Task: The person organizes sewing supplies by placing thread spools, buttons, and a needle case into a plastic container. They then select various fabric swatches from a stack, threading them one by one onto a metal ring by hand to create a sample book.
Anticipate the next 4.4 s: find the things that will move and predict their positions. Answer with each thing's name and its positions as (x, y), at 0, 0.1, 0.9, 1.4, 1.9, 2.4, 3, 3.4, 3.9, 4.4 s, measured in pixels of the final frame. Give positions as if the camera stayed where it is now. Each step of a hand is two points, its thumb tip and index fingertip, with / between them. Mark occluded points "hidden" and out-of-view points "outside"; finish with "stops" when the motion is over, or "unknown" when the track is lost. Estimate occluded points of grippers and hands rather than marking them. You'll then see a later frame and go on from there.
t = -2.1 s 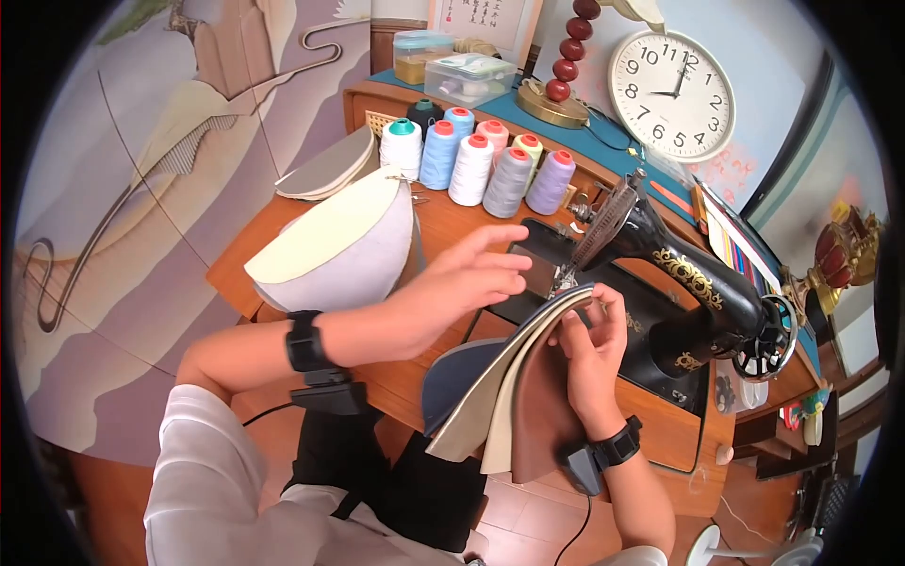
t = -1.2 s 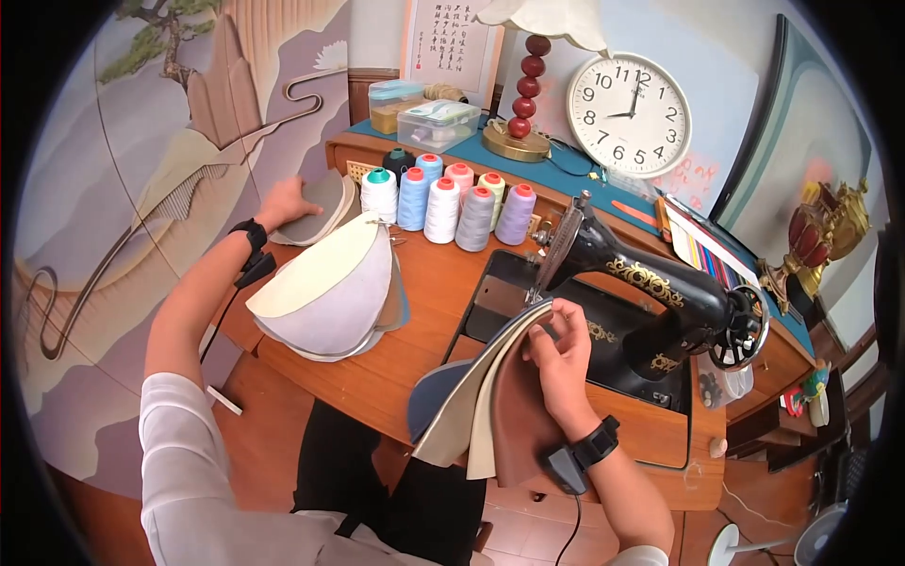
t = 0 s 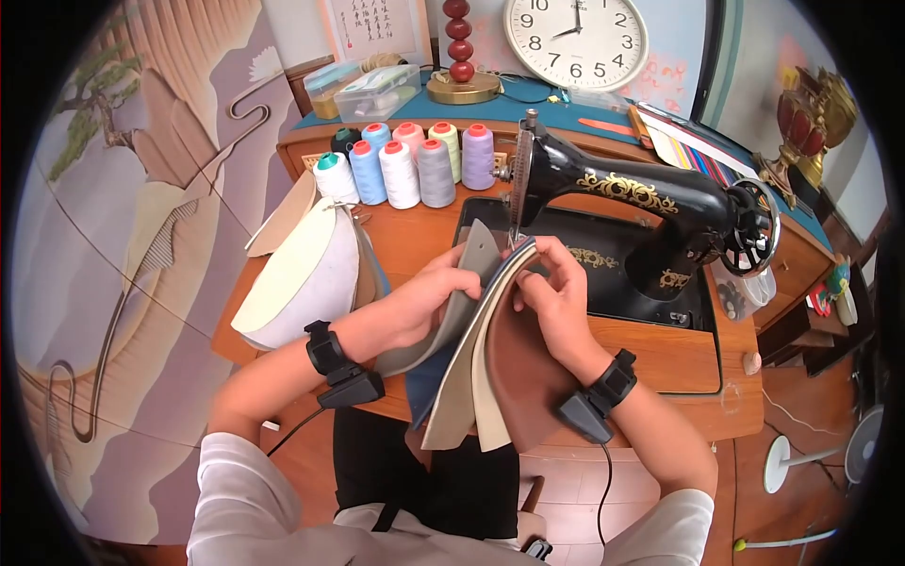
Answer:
grey-green fabric swatch: (455, 304) (455, 316) (440, 338) (445, 338) (445, 338) (446, 339) (442, 342) (442, 343) (438, 344) (430, 349)
left hand: (479, 299)/(502, 257) (489, 293)/(500, 259) (461, 277)/(493, 255) (465, 260)/(478, 254) (468, 263)/(486, 260) (464, 254)/(471, 253) (464, 251)/(476, 260) (458, 255)/(470, 251) (465, 257)/(491, 255) (475, 284)/(489, 250)
right hand: (521, 274)/(512, 248) (521, 276)/(507, 253) (510, 282)/(493, 265) (517, 279)/(504, 259) (511, 281)/(497, 260) (510, 276)/(493, 253) (509, 284)/(487, 259) (508, 283)/(489, 261) (502, 278)/(496, 249) (503, 272)/(505, 239)

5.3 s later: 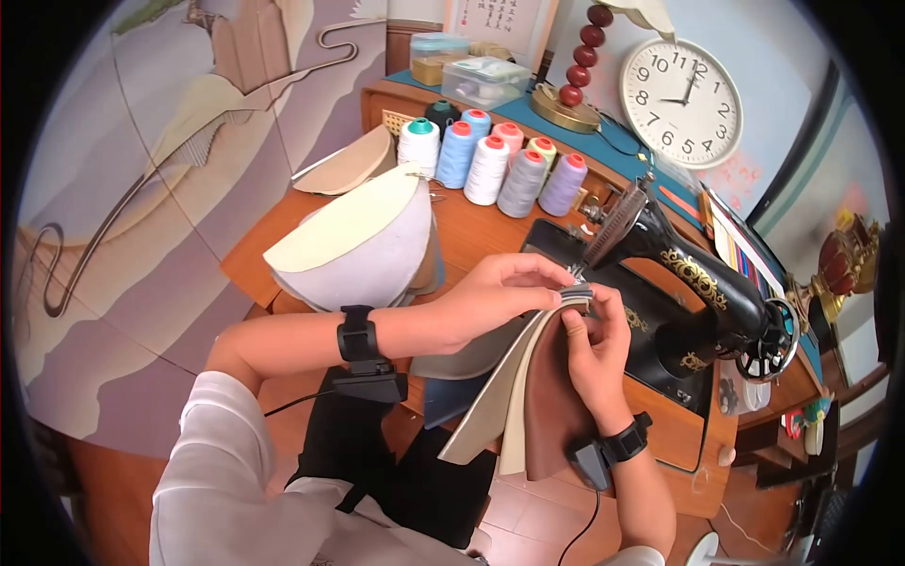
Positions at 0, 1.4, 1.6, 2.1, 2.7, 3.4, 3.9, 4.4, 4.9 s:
tan fabric swatch: (346, 163) (390, 102) (515, 240) (545, 294) (523, 311) (500, 330) stops
left hand: (559, 298)/(572, 282) (385, 86)/(380, 73) (492, 234)/(520, 213) (530, 327)/(566, 305) (532, 314)/(570, 274) (531, 274)/(529, 259) (540, 293)/(553, 279) (546, 293)/(557, 279) (541, 284)/(557, 281)

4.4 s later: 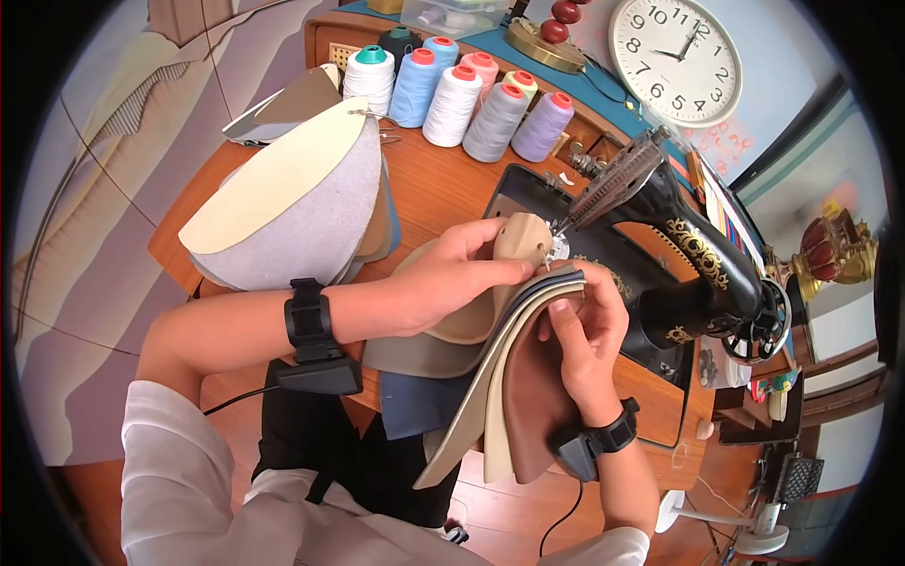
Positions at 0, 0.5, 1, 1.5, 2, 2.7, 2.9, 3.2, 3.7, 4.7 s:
tan fabric swatch: (474, 314) (478, 313) (477, 313) (476, 316) (477, 319) (474, 316) (457, 327) (430, 261) (467, 321) (451, 299)
left hand: (531, 264)/(542, 243) (526, 254)/(544, 248) (522, 244)/(524, 248) (519, 253)/(528, 259) (523, 259)/(534, 257) (529, 277)/(544, 247) (539, 301)/(566, 254) (539, 322)/(577, 254) (523, 273)/(555, 257) (311, 62)/(306, 70)
right hand: (554, 298)/(558, 265) (559, 288)/(567, 245) (563, 304)/(558, 260) (561, 322)/(545, 271) (560, 324)/(546, 272) (564, 286)/(578, 237) (575, 286)/(593, 239) (575, 287)/(591, 242) (565, 291)/(577, 248) (575, 297)/(576, 264)

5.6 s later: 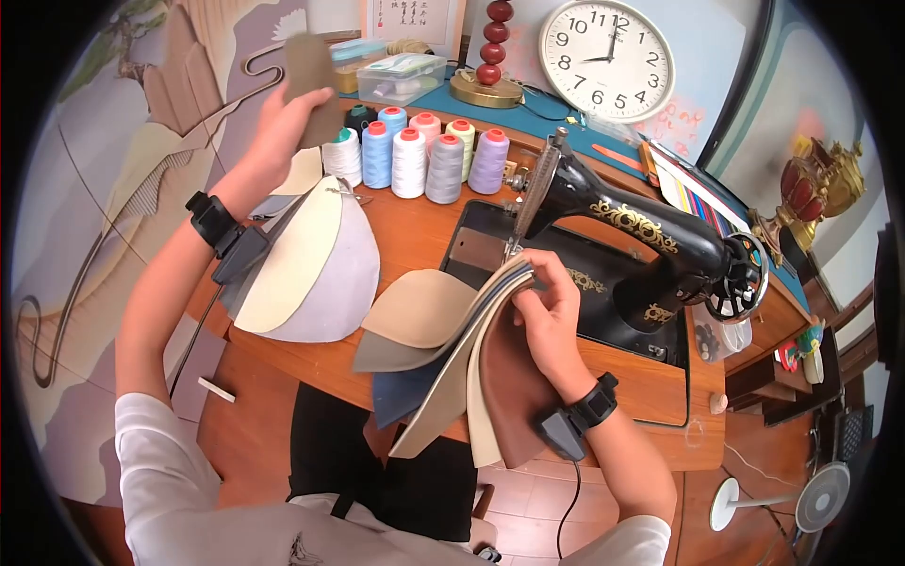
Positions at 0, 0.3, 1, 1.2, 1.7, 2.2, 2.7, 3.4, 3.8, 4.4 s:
grey-green fabric swatch: (385, 355) (384, 356) (388, 361) (395, 365) (396, 370) (397, 374) (400, 368) (401, 368) (401, 369) (379, 357)
tan fabric swatch: (421, 308) (423, 333) (396, 340) (394, 293) (384, 293) (386, 297) (379, 301) (380, 297) (381, 297) (388, 332)
taupe fabric swatch: (312, 88) (454, 294) (453, 296) (454, 304) (454, 309) (461, 291) (441, 319) (444, 326) (443, 323) (437, 313)
left hand: (326, 88)/(323, 84) (425, 307)/(418, 290) (489, 258)/(501, 249) (490, 270)/(499, 269) (475, 267)/(495, 268) (481, 286)/(500, 271) (464, 278)/(475, 265) (470, 291)/(502, 260) (466, 280)/(488, 282) (423, 281)/(442, 260)
right hand: (519, 290)/(511, 261) (518, 291)/(511, 261) (517, 296)/(506, 264) (515, 297)/(501, 264) (515, 306)/(491, 269) (514, 303)/(492, 270) (513, 294)/(511, 250) (517, 295)/(548, 212) (517, 295)/(509, 268) (517, 290)/(512, 270)

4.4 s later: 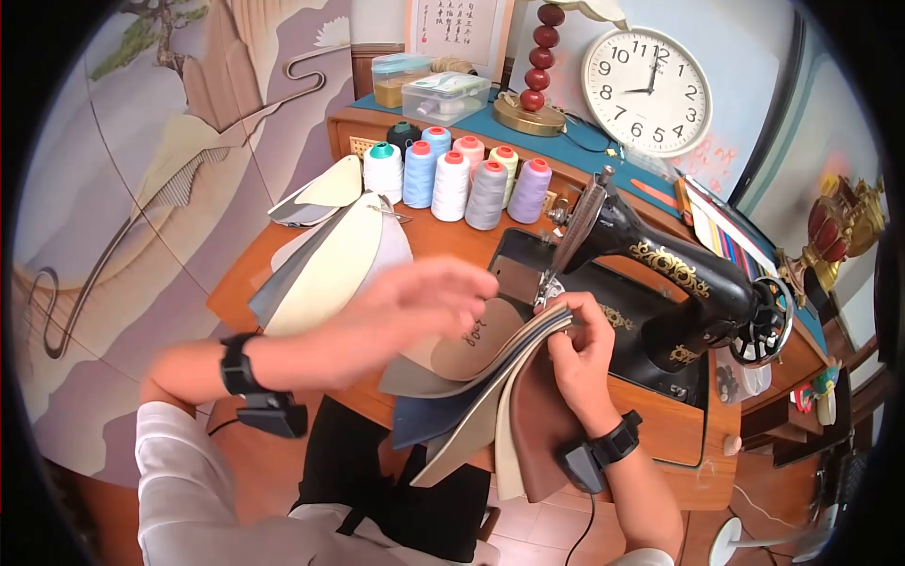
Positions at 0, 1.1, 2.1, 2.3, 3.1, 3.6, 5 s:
tan fabric swatch: (421, 357) (422, 337) (431, 365) (444, 371) (444, 370) (425, 353) (421, 337)
taupe fabric swatch: (474, 344) (472, 340) (462, 366) (455, 371) (462, 367) hidden (502, 312)
cream fabric swatch with handwritten number: (332, 184) (338, 169) (529, 304) (519, 309) (505, 323) (479, 342) (462, 352)
left hand: (468, 315)/(487, 294) (341, 160)/(325, 159) (524, 322)/(533, 297) (520, 321)/(545, 288) (482, 326)/(535, 294) (432, 296)/(480, 270) (328, 192)/(304, 182)
right hand: (553, 326)/(551, 306) (552, 327)/(548, 307) (548, 330)/(545, 314) (550, 331)/(546, 313) (564, 333)/(578, 300) (564, 329)/(566, 308) (552, 327)/(552, 309)

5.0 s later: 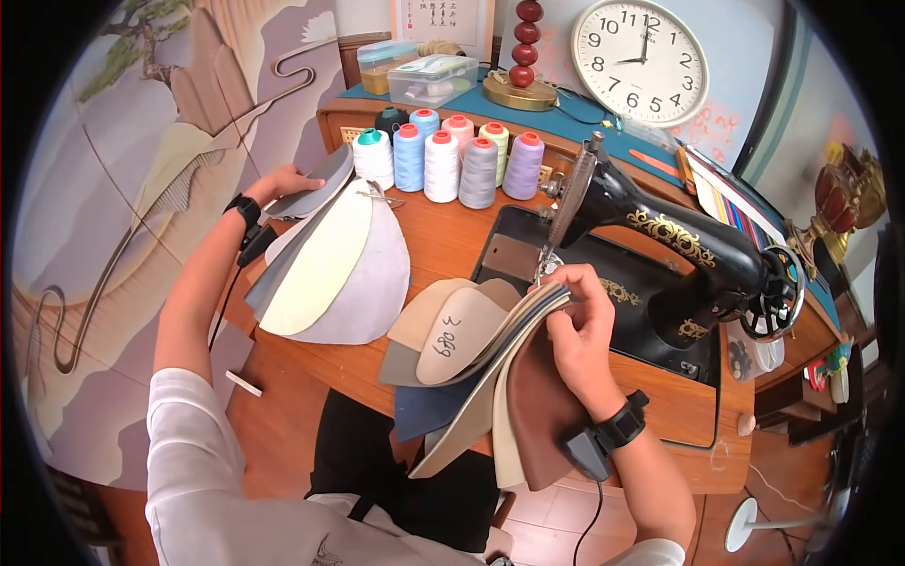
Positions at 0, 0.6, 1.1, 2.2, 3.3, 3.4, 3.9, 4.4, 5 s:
cream fabric swatch with handwritten number: (455, 334) (455, 335) (445, 365) (456, 356) (448, 360) stops
dark grey fabric swatch: (314, 187) (300, 133) (465, 321) (500, 290) (482, 292) (482, 293) stops
left hand: (322, 184)/(298, 176) (307, 112)/(296, 116) (431, 327)/(456, 312) (510, 263)/(532, 251) (503, 257)/(544, 262) (503, 255)/(544, 260) (504, 262)/(532, 254) (500, 259)/(514, 262) (505, 263)/(524, 265)
right hand: (549, 304)/(547, 284) (549, 304)/(547, 282) (548, 306)/(547, 283) (555, 310)/(548, 280) (554, 323)/(526, 283) (553, 323)/(526, 284) (543, 309)/(529, 275) (549, 318)/(536, 275) (545, 319)/(528, 276)

